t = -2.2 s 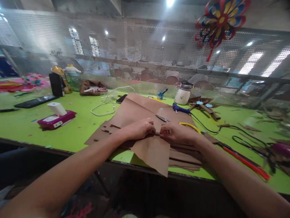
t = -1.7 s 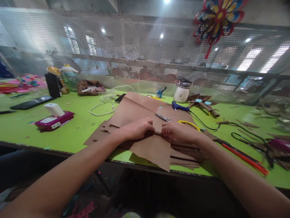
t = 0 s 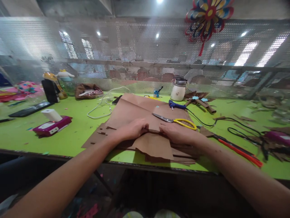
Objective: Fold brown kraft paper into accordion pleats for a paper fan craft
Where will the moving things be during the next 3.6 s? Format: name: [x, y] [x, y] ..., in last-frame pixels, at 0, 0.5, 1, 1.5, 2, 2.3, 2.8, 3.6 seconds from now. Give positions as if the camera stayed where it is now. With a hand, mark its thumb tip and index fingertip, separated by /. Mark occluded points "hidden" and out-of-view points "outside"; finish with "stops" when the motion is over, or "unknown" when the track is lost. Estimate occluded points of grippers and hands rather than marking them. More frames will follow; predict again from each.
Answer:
brown kraft paper sheet: [153, 140] [153, 142] [152, 142] [146, 142] [151, 140] [154, 138] [157, 139] [157, 135]
left hand: [147, 130]/[146, 131] [148, 132]/[148, 131] [147, 132]/[146, 134] [150, 127]/[147, 134] [153, 127]/[152, 132] [154, 125]/[153, 130] [154, 127]/[155, 129] [151, 125]/[149, 128]
right hand: [167, 137]/[165, 136] [162, 135]/[164, 136] [166, 138]/[164, 137] [158, 141]/[157, 138] [159, 128]/[155, 122] [158, 122]/[158, 127] [159, 120]/[158, 124] [161, 117]/[162, 123]

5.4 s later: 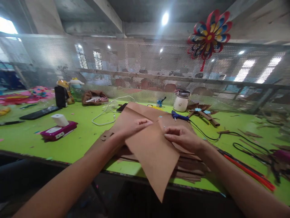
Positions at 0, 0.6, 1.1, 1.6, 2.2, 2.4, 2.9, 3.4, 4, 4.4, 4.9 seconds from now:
brown kraft paper sheet: [152, 145] [154, 152] [155, 150] [155, 148] [157, 148] [157, 148] [157, 149] [151, 148] [155, 151] [157, 150] [160, 151]
left hand: [152, 123]/[154, 127] [156, 142]/[155, 141] [153, 141]/[151, 140] [151, 140]/[152, 141] [147, 139]/[150, 143] [146, 141]/[151, 144] [148, 142]/[150, 145] [154, 136]/[146, 143] [156, 142]/[151, 147] [156, 142]/[154, 144] [157, 142]/[158, 143]
right hand: [166, 137]/[162, 139] [158, 141]/[157, 143] [160, 142]/[160, 144] [161, 142]/[160, 144] [169, 145]/[168, 146] [170, 145]/[169, 146] [171, 148]/[168, 148] [168, 149]/[165, 146] [165, 139]/[164, 142] [162, 135]/[159, 129] [159, 137]/[160, 138]

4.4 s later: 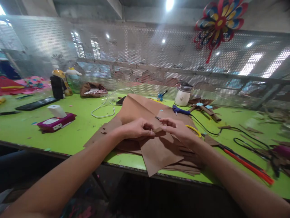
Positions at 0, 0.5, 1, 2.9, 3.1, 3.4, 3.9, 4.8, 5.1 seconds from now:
brown kraft paper sheet: [157, 144] [160, 145] [160, 146] [149, 122] [152, 133] [153, 139] [156, 144] [159, 144] [159, 144]
right hand: [163, 129]/[159, 123] [160, 131]/[160, 132] [159, 133]/[161, 133] [167, 129]/[162, 128] [166, 128]/[164, 129] [161, 133]/[161, 136] [159, 136]/[160, 137] [166, 138]/[166, 139] [171, 140]/[170, 141]

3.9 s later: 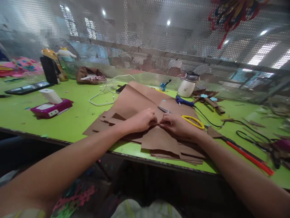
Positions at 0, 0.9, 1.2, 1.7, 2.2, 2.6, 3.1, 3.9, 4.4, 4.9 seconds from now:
left hand: [157, 123]/[156, 124] [158, 125]/[159, 128] [158, 124]/[159, 127] [154, 125]/[160, 127] [150, 124]/[154, 128] [156, 118]/[156, 123] [161, 120]/[154, 127] stops
right hand: [161, 126]/[162, 127] [169, 128]/[168, 129] [173, 130]/[172, 131] [174, 130]/[171, 132] [171, 132]/[170, 132] [168, 131]/[167, 131] [165, 125]/[162, 127] [166, 118]/[165, 120] stops

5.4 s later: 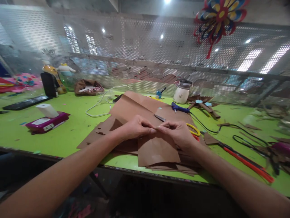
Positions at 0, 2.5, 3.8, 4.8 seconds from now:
brown kraft paper sheet: [155, 142] [153, 129] [153, 142] [156, 140]
left hand: [156, 133]/[155, 134] [149, 113]/[151, 116] [153, 133]/[151, 133] [151, 132]/[153, 135]
right hand: [159, 129]/[157, 130] [167, 124]/[166, 123] [160, 136]/[160, 137] [168, 137]/[168, 138]

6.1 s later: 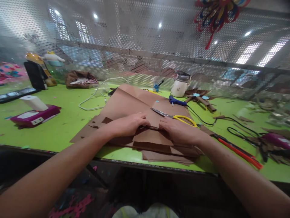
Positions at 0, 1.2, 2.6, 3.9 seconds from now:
brown kraft paper sheet: [153, 134] [144, 134] [153, 126] [159, 126]
left hand: [144, 127]/[150, 129] [151, 123]/[148, 130] [153, 120]/[156, 121] [154, 123]/[149, 134]
right hand: [167, 134]/[164, 134] [161, 127]/[157, 127] [162, 115]/[159, 114] [165, 114]/[164, 116]

